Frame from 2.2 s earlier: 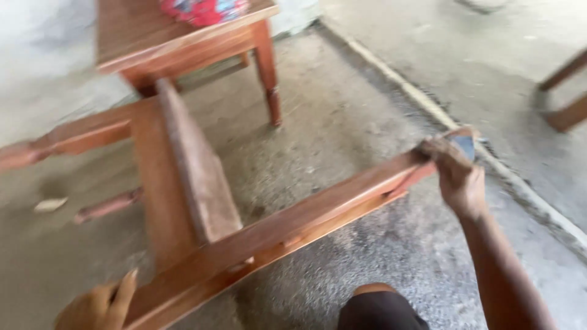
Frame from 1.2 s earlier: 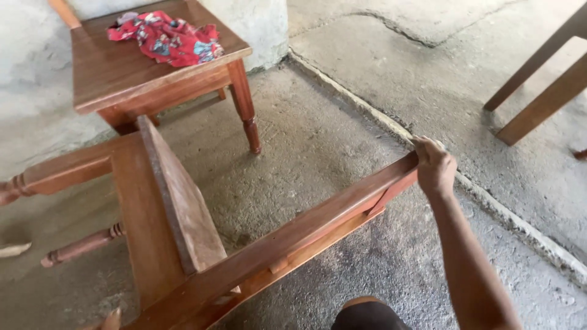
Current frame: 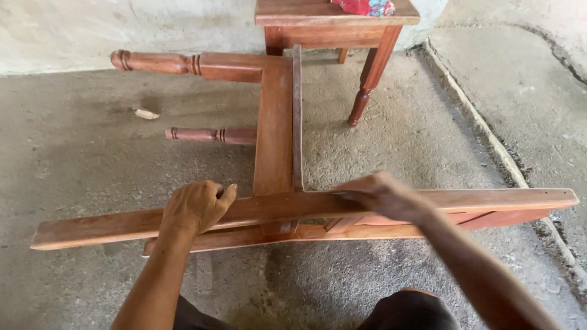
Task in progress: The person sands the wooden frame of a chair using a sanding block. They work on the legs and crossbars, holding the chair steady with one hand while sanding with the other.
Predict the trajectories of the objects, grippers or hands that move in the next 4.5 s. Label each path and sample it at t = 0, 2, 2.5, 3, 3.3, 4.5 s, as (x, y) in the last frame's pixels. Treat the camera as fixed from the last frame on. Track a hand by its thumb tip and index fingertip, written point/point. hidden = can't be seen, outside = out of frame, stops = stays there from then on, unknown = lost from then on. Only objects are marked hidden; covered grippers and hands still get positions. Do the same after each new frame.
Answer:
dark sanding block: (350, 193) (526, 188) (475, 192) (374, 194) (420, 197) (350, 197)
right hand: (351, 198)/(337, 192) (486, 187)/(480, 181) (468, 208)/(452, 198) (374, 216)/(350, 210) (405, 222)/(387, 211) (331, 232)/(309, 222)

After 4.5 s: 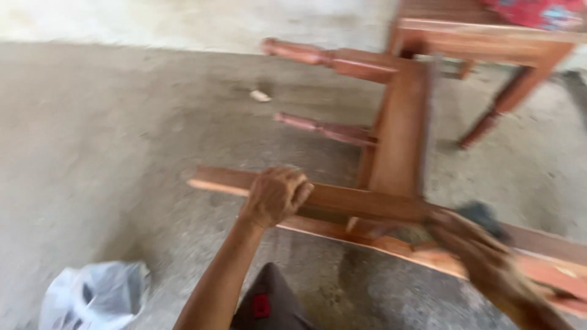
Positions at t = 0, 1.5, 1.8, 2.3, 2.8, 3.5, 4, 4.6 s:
dark sanding block: (477, 220) (471, 238) (475, 245) (382, 221) (323, 210) (328, 210) (285, 201) (288, 204)
left hand: (308, 185)/(300, 186) (196, 162)/(208, 165) (237, 166)/(228, 167) (263, 163)/(249, 178) (262, 165)/(249, 180) (257, 165)/(249, 185) stops
right hand: (441, 250)/(421, 232) (472, 269)/(434, 245) (464, 263)/(456, 244) (370, 215)/(386, 213) (319, 215)/(325, 189) (321, 209)/(325, 199) (282, 207)/(283, 176) (283, 214)/(285, 175)

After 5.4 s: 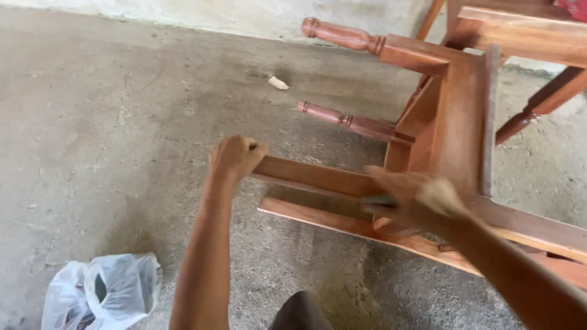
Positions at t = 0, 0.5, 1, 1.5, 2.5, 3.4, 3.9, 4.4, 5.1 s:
dark sanding block: (378, 200) (272, 175) (280, 181) (322, 189) (468, 225) outside outside outside outside
left hand: (267, 147)/(261, 160) (252, 140)/(263, 141) (245, 143)/(253, 139) (248, 143)/(258, 141) (238, 149)/(244, 146) (432, 217)/(392, 185) (363, 195)/(354, 173) unknown
right hand: (365, 210)/(367, 183) (271, 186)/(276, 148) (277, 189)/(283, 152) (312, 197)/(319, 159) (460, 234)/(468, 192) outside outside outside outside

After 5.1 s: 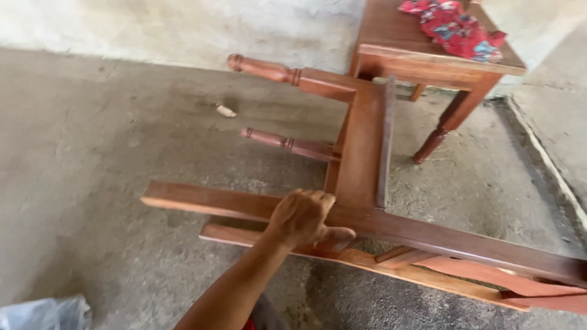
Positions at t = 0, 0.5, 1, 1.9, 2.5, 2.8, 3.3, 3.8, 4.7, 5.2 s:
dark sanding block: (560, 259) (468, 246) (370, 172) (362, 132) (364, 111) (360, 115) (363, 108) (357, 107) (333, 181) (334, 169)
left hand: (350, 236)/(318, 215) (270, 188)/(244, 209) (289, 199)/(269, 219) (283, 189)/(272, 207) (279, 188)/(272, 202) (277, 182)/(269, 196) (278, 185)/(270, 199) (277, 181)/(270, 196) (276, 189)/(269, 202) (277, 194)/(270, 207)
right hand: (484, 237)/(473, 222) (468, 279)/(447, 264) (352, 185)/(349, 167) (349, 150)/(343, 145) (349, 132)/(351, 133) (341, 129)/(344, 129) (350, 128)/(349, 126) (344, 122)/(336, 117) (322, 202)/(318, 201) (320, 185)/(315, 185)

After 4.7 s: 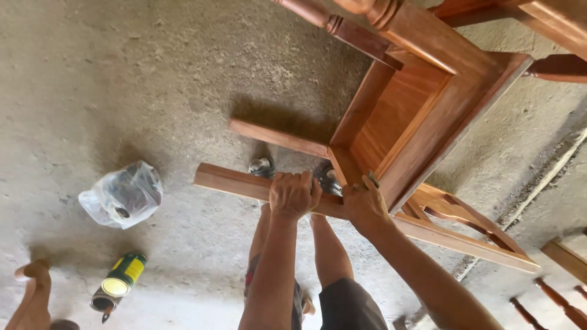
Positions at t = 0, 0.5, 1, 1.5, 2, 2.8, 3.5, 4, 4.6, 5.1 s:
dark sanding block: (369, 182) (374, 193) (347, 199) (355, 201) (356, 204) (355, 201) (329, 203) (333, 202) (303, 198) (352, 197)
left hand: (316, 181)/(307, 186) (316, 182)/(308, 189) (211, 155)/(196, 153) (178, 172)/(184, 169) (182, 170)/(186, 167) (184, 170)/(185, 164) stops
right hand: (353, 207)/(349, 199) (356, 212)/(352, 203) (332, 201)/(328, 191) (333, 202)/(331, 194) (337, 198)/(338, 202) (334, 205)/(329, 197) (323, 216)/(313, 203) (320, 214)/(315, 202) (298, 211)/(289, 194) (335, 206)/(331, 195)

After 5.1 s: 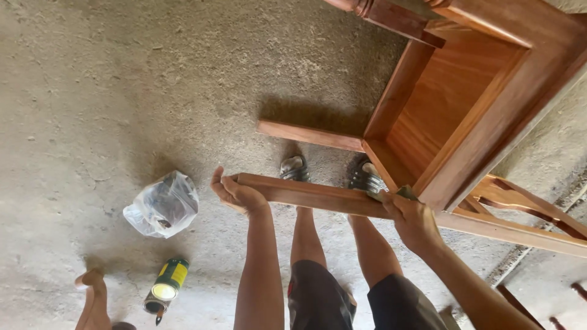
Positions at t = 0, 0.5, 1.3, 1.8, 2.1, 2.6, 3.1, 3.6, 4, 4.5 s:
dark sanding block: (400, 194) (365, 194) (269, 180) (277, 181) (367, 187) (399, 195) (455, 108) (477, 71) (455, 102) (476, 44)
left hand: (222, 180)/(220, 168) (222, 179)/(222, 167) (221, 180)/(222, 170) (220, 182)/(219, 171) (220, 178)/(223, 172) (210, 60)/(191, 44) outside outside outside outside
right hand: (382, 205)/(376, 192) (363, 202)/(352, 194) (280, 184)/(268, 179) (288, 183)/(276, 181) (354, 200)/(339, 191) (386, 203)/(371, 192) (461, 118)/(460, 115) (488, 87)/(484, 71) (454, 110)/(449, 102) (474, 36)/(477, 29)

